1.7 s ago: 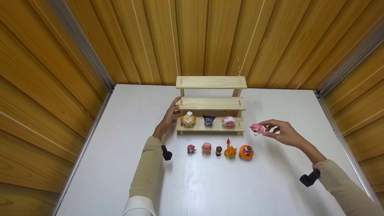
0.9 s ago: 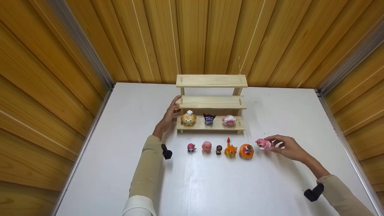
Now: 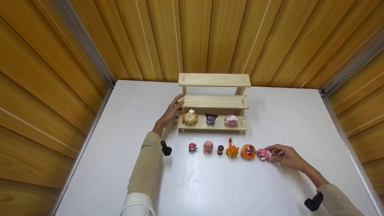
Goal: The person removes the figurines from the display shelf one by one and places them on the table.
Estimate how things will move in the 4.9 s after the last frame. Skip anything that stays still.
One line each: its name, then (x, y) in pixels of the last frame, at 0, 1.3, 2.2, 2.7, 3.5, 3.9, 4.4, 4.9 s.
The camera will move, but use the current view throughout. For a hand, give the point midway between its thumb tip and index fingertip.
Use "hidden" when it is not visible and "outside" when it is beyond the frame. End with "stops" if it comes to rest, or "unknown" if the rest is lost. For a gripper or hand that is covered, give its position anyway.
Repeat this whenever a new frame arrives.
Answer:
right hand: (271, 157) (269, 159) (273, 144) (257, 129) (235, 122) (231, 122) stops

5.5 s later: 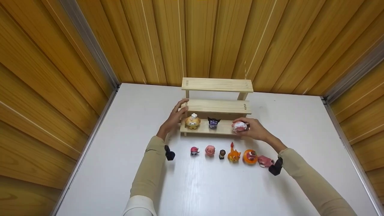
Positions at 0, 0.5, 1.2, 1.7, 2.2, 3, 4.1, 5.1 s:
round pink and white figurine: (240, 127) (258, 131) (276, 143) (285, 152) (288, 159) (284, 157) stops
right hand: (238, 131) (255, 135) (274, 148) (283, 157) (286, 163) (283, 161) (288, 159) (267, 128)

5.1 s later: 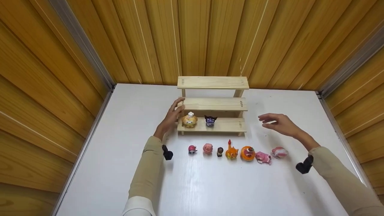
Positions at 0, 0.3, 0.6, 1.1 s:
right hand: (264, 124) (253, 120) (244, 118) (225, 121)

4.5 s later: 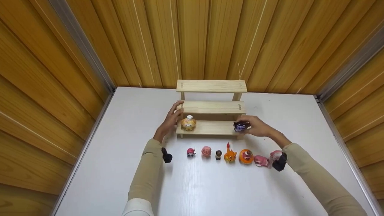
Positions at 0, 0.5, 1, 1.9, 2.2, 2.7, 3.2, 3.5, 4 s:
purple figurine with black ears: (241, 127) (249, 131) (261, 133) (280, 140) (288, 144) (295, 151) (297, 158) stops
right hand: (241, 130) (248, 134) (260, 137) (281, 144) (287, 147) (295, 154) (297, 161) stops

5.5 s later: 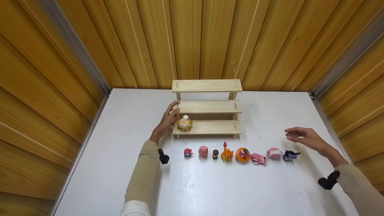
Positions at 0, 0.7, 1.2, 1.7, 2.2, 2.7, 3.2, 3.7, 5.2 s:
round orange figurine with white hat: (185, 124) (185, 124) (185, 124) (185, 124) (185, 124) (185, 124) (185, 124) (185, 123) (205, 124)
right hand: (291, 137) (263, 126) (245, 124) (224, 126) (208, 127) (195, 126) (188, 129) (187, 130) (209, 130)

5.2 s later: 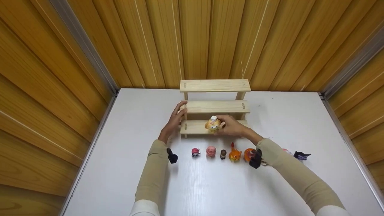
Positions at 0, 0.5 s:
round orange figurine with white hat: (213, 124) (229, 122)
right hand: (216, 130) (229, 129)

